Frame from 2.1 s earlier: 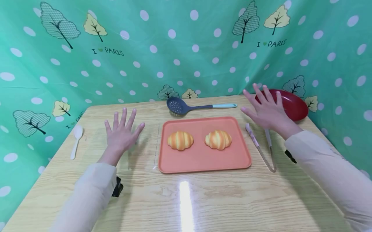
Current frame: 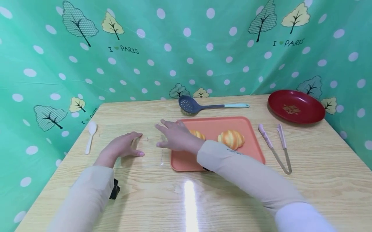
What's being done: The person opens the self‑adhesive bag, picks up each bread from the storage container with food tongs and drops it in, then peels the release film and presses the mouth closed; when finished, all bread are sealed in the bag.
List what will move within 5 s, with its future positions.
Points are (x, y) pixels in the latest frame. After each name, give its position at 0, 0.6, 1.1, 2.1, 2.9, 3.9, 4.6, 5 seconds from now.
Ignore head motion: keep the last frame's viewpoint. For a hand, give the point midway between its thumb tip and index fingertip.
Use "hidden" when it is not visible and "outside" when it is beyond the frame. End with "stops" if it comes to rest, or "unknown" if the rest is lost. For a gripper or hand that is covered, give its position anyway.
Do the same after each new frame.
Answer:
clear plastic self-adhesive bag: (135, 145) (135, 145) (135, 145) (135, 141) (135, 143) (136, 142) (135, 139) (133, 137)
right hand: (153, 135) (155, 140) (158, 145) stops

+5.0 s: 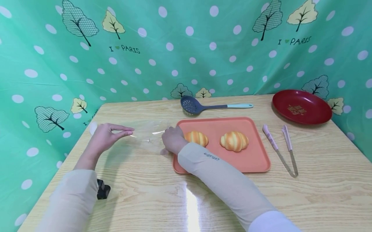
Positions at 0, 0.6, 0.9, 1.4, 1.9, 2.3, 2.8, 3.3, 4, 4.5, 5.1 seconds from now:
left hand: (129, 132) (128, 124) (128, 124) (132, 130) (127, 123) (130, 119) (130, 126) (129, 128) (130, 128) (130, 127) (131, 125)
right hand: (162, 148) (162, 147) (161, 147) (162, 148) (162, 149) (161, 148) (163, 149) (167, 145) (167, 131) (185, 118) (224, 107)

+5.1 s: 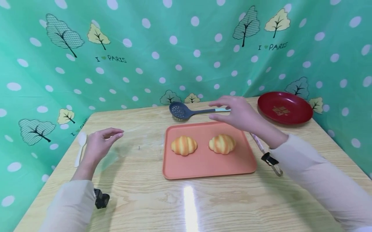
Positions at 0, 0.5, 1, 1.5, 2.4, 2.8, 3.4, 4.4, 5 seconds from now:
metal food tongs with lilac tips: (267, 151) (267, 151) (267, 151) (272, 150) (273, 141) (280, 126) (269, 121) (250, 134) (251, 134)
right hand: (208, 111) (246, 112) (265, 127) (268, 144) (269, 135) (272, 125) (263, 125) (239, 140) (239, 139)

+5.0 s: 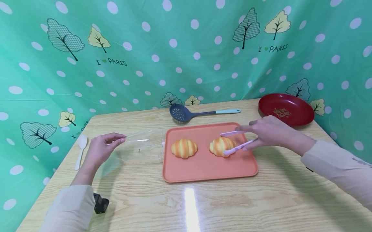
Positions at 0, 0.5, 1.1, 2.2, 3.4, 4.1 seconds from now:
metal food tongs with lilac tips: (250, 138) (250, 138) (250, 139) (252, 139) (205, 125) (182, 131)
striped golden croissant: (223, 146) (223, 146) (223, 146) (223, 146) (180, 131) (159, 139)
right hand: (239, 142) (238, 142) (240, 143) (240, 144) (195, 130) (171, 135)

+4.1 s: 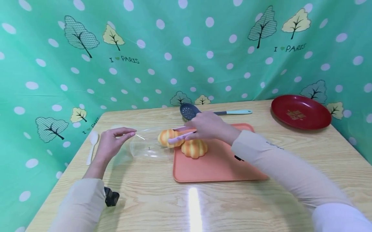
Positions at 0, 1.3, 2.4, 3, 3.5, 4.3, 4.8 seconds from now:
metal food tongs with lilac tips: (194, 131) (171, 137) (170, 140) (165, 140) (157, 143) (157, 143) (173, 136)
striped golden croissant: (170, 138) (148, 145) (149, 150) (141, 147) (134, 149) (131, 155) (134, 155)
right hand: (183, 135) (161, 140) (163, 145) (156, 144) (151, 147) (152, 151) (167, 142)

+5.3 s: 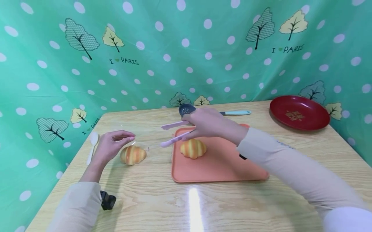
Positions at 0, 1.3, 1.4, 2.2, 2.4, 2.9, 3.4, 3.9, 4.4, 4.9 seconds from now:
metal food tongs with lilac tips: (187, 130) (223, 141) (223, 141) (221, 142) (217, 139) (203, 133) (189, 137) (178, 137) (172, 138) (174, 139)
striped golden croissant: (193, 148) (193, 148) (193, 148) (195, 148) (191, 144) (177, 137) (164, 140) (152, 139) (146, 139) (148, 141)
right hand: (181, 133) (217, 145) (217, 145) (213, 145) (209, 142) (193, 138) (180, 141) (170, 141) (164, 142) (166, 144)

